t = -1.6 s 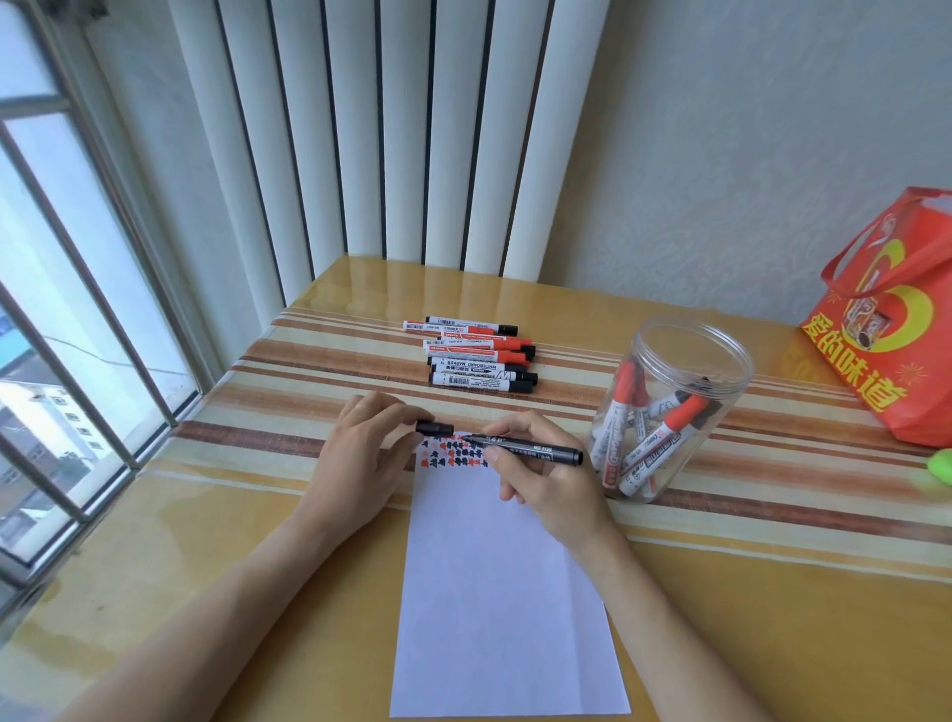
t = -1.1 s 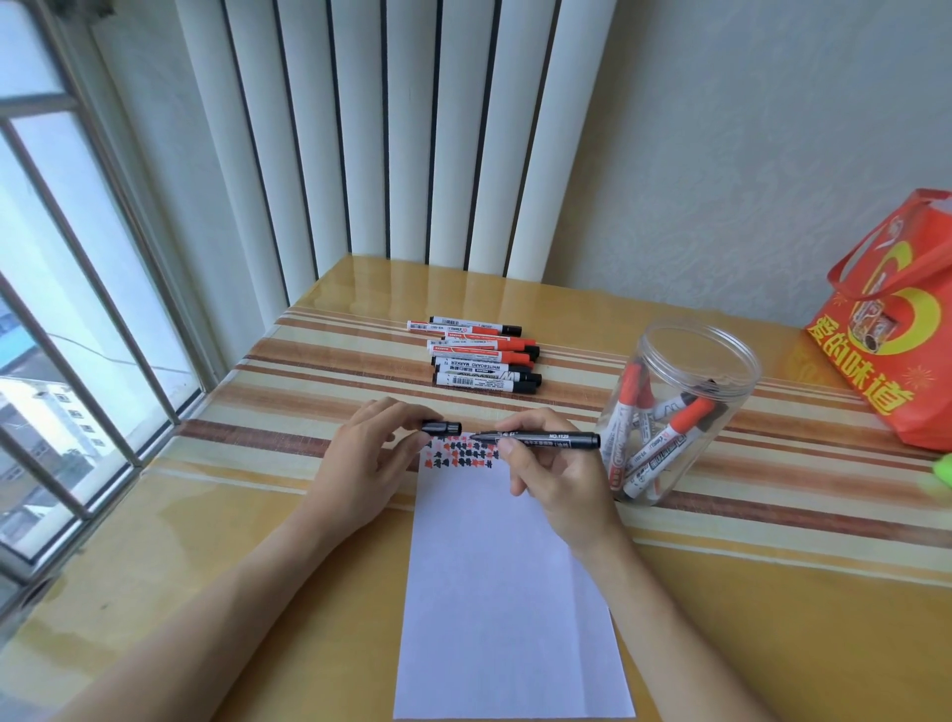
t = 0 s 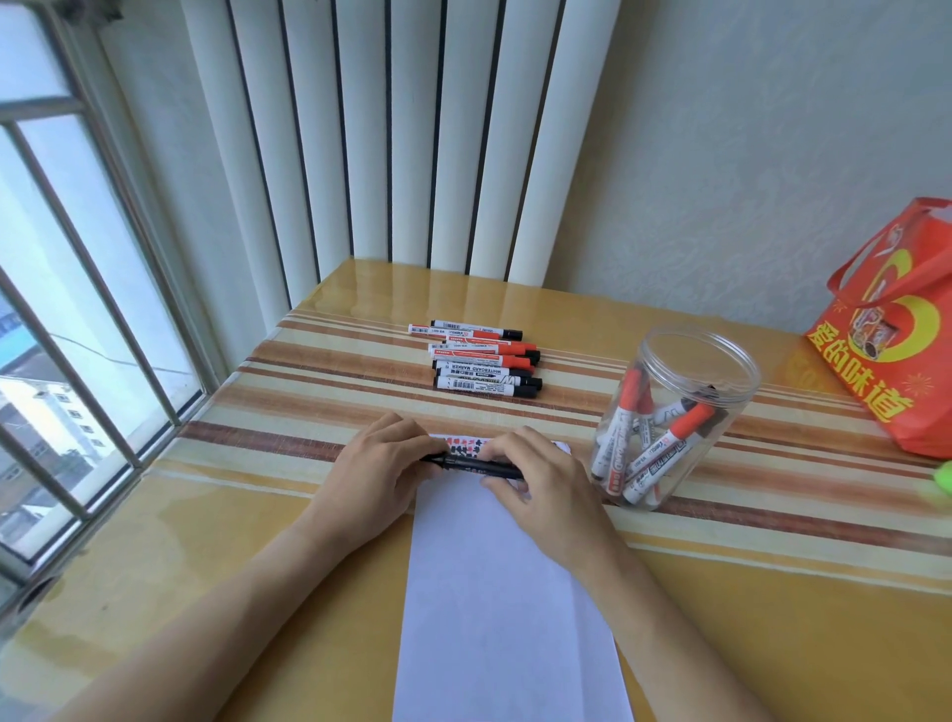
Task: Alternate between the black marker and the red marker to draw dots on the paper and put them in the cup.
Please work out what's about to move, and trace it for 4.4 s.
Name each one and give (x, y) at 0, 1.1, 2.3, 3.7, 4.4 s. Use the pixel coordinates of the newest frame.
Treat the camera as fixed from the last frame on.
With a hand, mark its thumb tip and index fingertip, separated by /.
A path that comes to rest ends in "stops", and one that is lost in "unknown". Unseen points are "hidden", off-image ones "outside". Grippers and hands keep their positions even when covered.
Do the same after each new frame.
all-black marker: (479, 466) (515, 384) (636, 435) stops
white marker with black cap and barcode: (486, 387) (486, 387) (481, 386) (495, 440) (473, 475)
left hand: (434, 463)/(445, 449) (455, 463)/(461, 427) (444, 460)/(448, 428) (436, 451)/(448, 447) (440, 461)/(441, 473)
right hand: (490, 477)/(489, 462) (556, 362)/(565, 343) (521, 406)/(500, 391) (498, 438)/(500, 423) (453, 481)/(472, 478)

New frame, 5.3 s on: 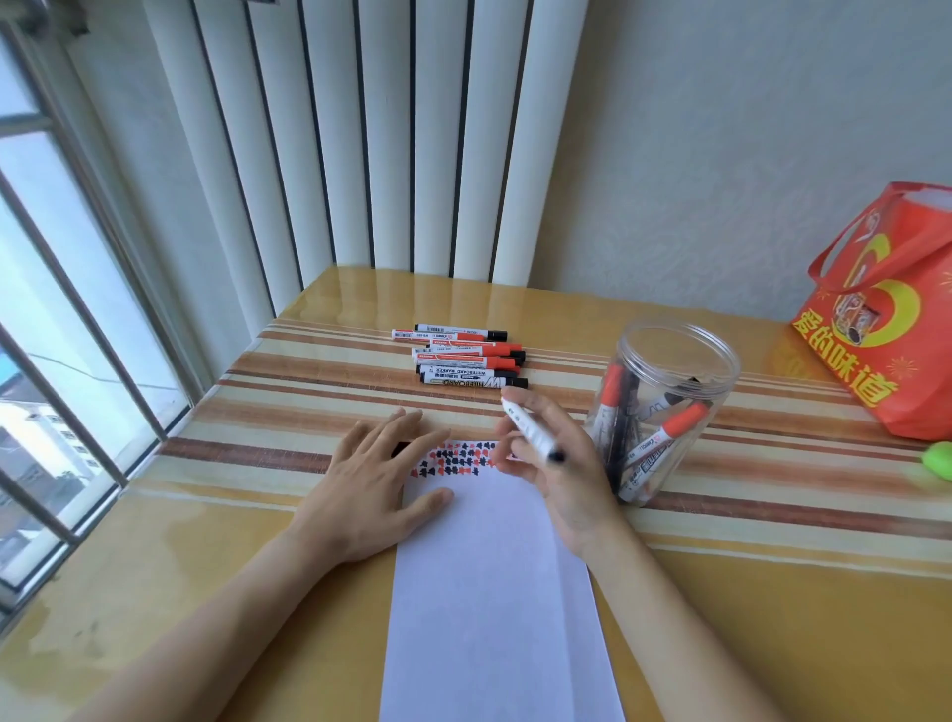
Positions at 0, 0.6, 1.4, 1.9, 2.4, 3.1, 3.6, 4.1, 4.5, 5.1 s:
white marker with black cap and barcode: (530, 429) (539, 446) (535, 447) (537, 446) (545, 444) (505, 458) (481, 450) (471, 463) (471, 470) (467, 460)
left hand: (445, 484)/(447, 426) (448, 489)/(447, 429) (447, 489)/(446, 430) (448, 489)/(446, 431) (410, 459)/(417, 424) (414, 457)/(426, 446) (412, 459)/(423, 447) (419, 467)/(430, 451) (410, 466)/(427, 461) (419, 455)/(433, 425)
right hand: (516, 443)/(499, 403) (504, 452)/(509, 459) (501, 456)/(507, 463) (503, 456)/(510, 462) (510, 452)/(514, 462) (477, 453)/(485, 452) (496, 436)/(489, 434) (472, 468)/(482, 456) (460, 471)/(480, 464) (463, 467)/(478, 454)

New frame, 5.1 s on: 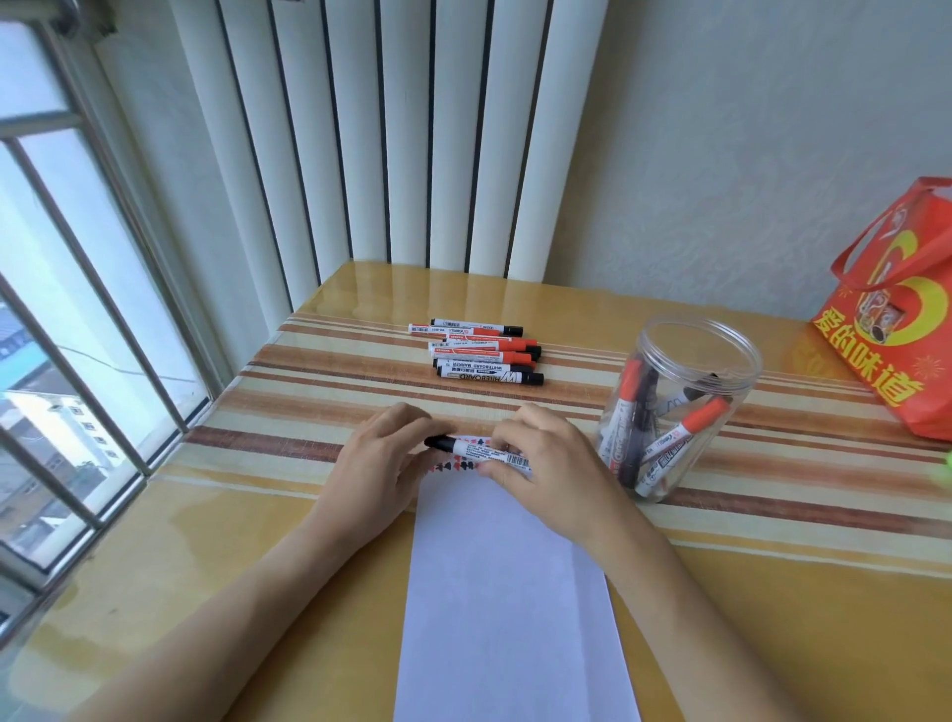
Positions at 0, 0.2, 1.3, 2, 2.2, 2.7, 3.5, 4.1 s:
white marker with black cap and barcode: (485, 453) (501, 401) (635, 417) stops
white whiteboard marker with black cap: (491, 375) (491, 375) (491, 375) (484, 383) (488, 386) (507, 434) (494, 471) (499, 474)
left hand: (438, 447)/(451, 418) (432, 438)/(441, 384) (446, 464)/(454, 423) (447, 465)/(454, 422) (447, 464)/(453, 423) (452, 459)/(456, 454) (458, 458)/(467, 459) (442, 456)/(446, 475)
right hand: (481, 459)/(495, 447) (500, 413)/(510, 409) (643, 322)/(641, 334) (526, 390)/(522, 381) (529, 393)/(514, 377) (479, 443)/(477, 439) (475, 472)/(484, 476) (452, 475)/(475, 473)

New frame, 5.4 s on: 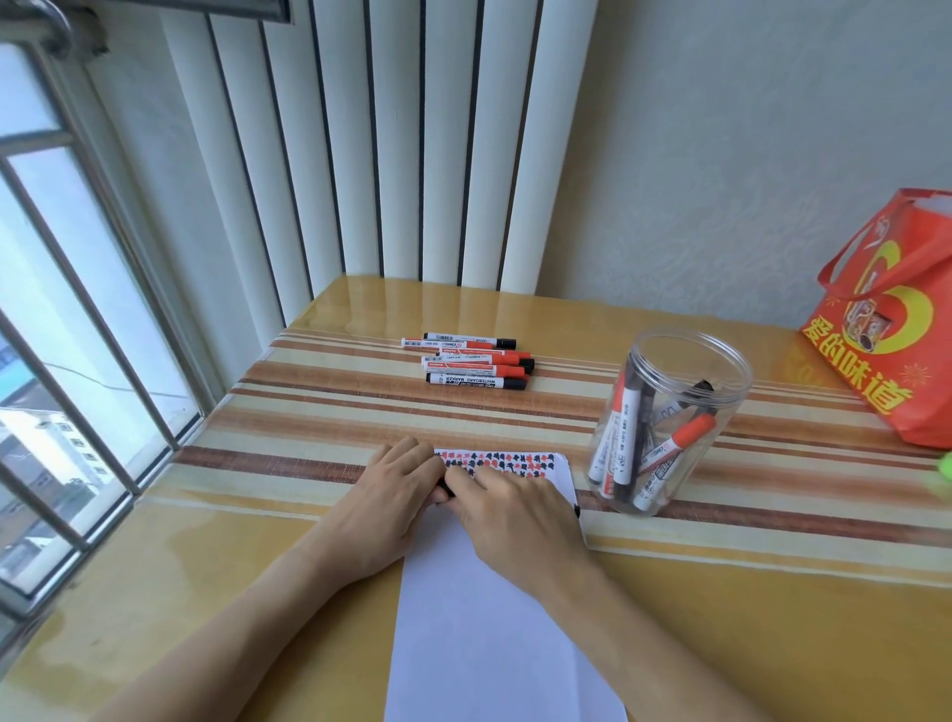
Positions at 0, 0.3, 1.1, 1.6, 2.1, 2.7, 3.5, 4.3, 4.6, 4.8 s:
white whiteboard marker with black cap: (498, 494) (505, 490) (541, 433) (554, 442) (554, 443) (560, 441) (560, 441) (506, 462) (500, 456) (491, 470)
left hand: (432, 479)/(431, 497) (437, 471)/(439, 479) (446, 483)/(445, 434) (448, 487)/(442, 444) (449, 488)/(442, 443) (448, 488)/(443, 443) (430, 469)/(444, 453) (442, 474)/(454, 460) (433, 466)/(445, 455) (422, 463)/(433, 452)
right hand: (448, 487)/(470, 496) (448, 488)/(481, 479) (508, 440)/(510, 446) (515, 452)/(526, 460) (517, 458)/(528, 468) (522, 457)/(529, 467) (522, 456)/(531, 465) (477, 466)/(472, 465) (509, 444)/(507, 447) (499, 475)/(504, 469)

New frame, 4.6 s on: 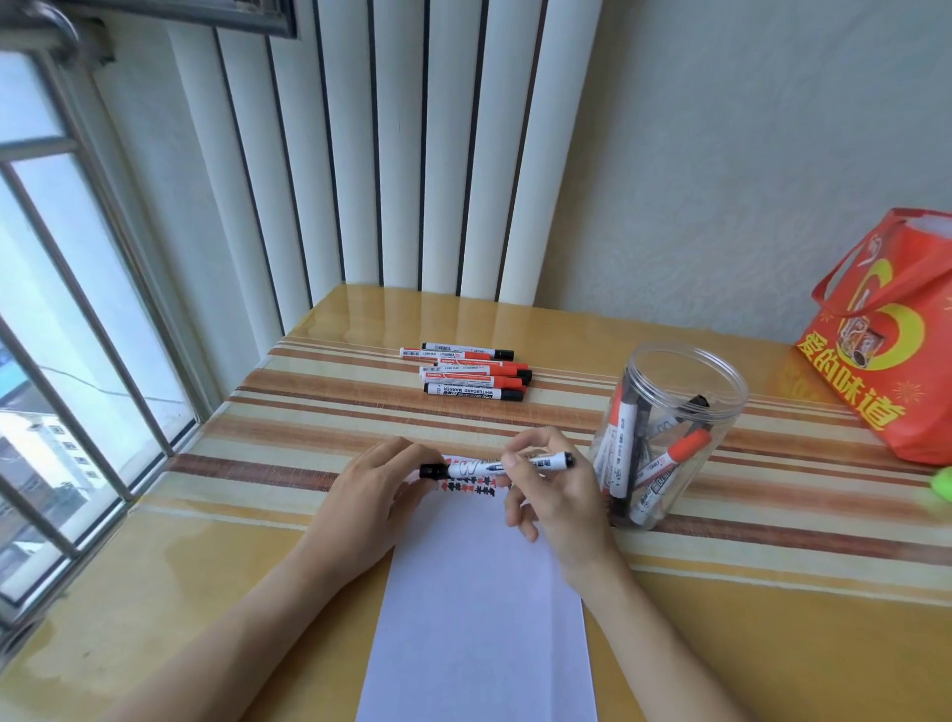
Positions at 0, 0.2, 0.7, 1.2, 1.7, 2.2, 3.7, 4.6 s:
white whiteboard marker with black cap: (497, 467) (487, 482) (483, 491) (484, 487) (702, 316) (644, 464) stops
white marker with red cap: (473, 380) (473, 380) (473, 380) (473, 380) (473, 380) (473, 380) (464, 413) (454, 441)
white marker with red cap: hidden hidden hidden (477, 370) (477, 370) (477, 370) (453, 415) (468, 421)
left hand: (430, 477)/(442, 466) (418, 475)/(430, 463) (419, 482)/(433, 475) (434, 479)/(442, 472) (442, 493)/(449, 443) (440, 491)/(446, 446) (435, 483)/(448, 445) (417, 486)/(422, 474)
right hand: (506, 456)/(504, 459) (496, 488)/(500, 481) (472, 495)/(484, 486) (472, 484)/(490, 489) (685, 320)/(767, 229) (659, 362)/(670, 411) (480, 427)/(491, 415) (491, 452)/(517, 388)

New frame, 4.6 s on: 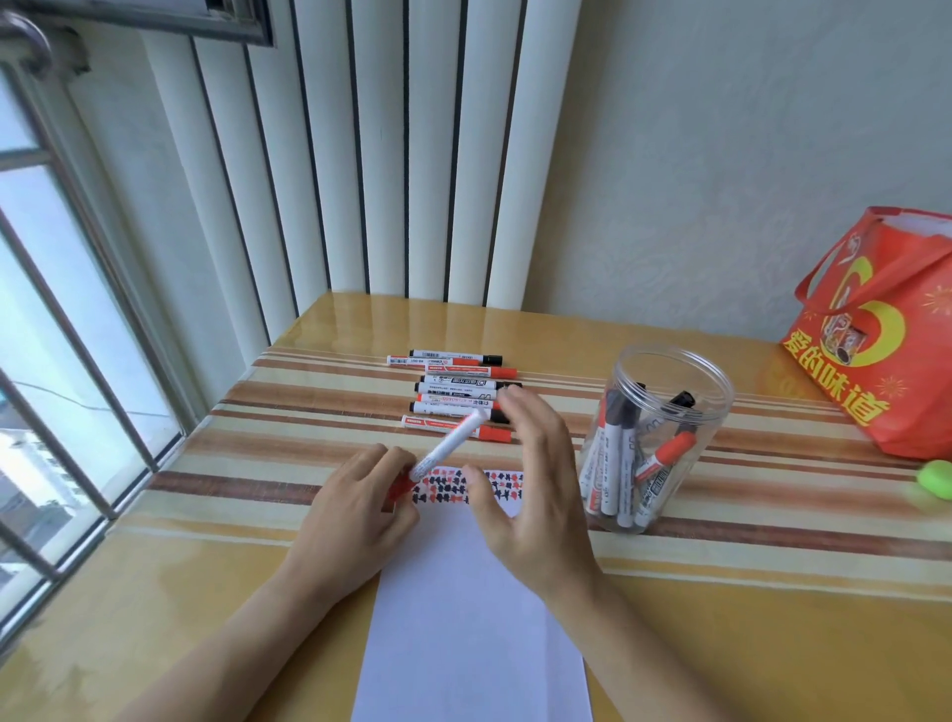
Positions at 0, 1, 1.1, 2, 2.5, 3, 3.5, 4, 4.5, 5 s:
white marker with red cap: (442, 450) (448, 499) (480, 490) (533, 465) (539, 475) stops
left hand: (404, 497)/(410, 484) (420, 482)/(420, 493) (413, 473)/(411, 484) (449, 528)/(450, 476) (449, 525)/(448, 469) (448, 525)/(449, 466) (448, 525)/(447, 467) (448, 525)/(448, 468) (443, 521)/(448, 469) (404, 506)/(417, 491)
right hand: (479, 460)/(504, 395) (428, 508)/(447, 502) (451, 494)/(463, 482) (542, 467)/(514, 426) (498, 472)/(506, 477) (507, 484)/(519, 489) (505, 483)/(517, 488) (505, 483)/(517, 489) (505, 483)/(519, 491) (497, 471)/(509, 482)

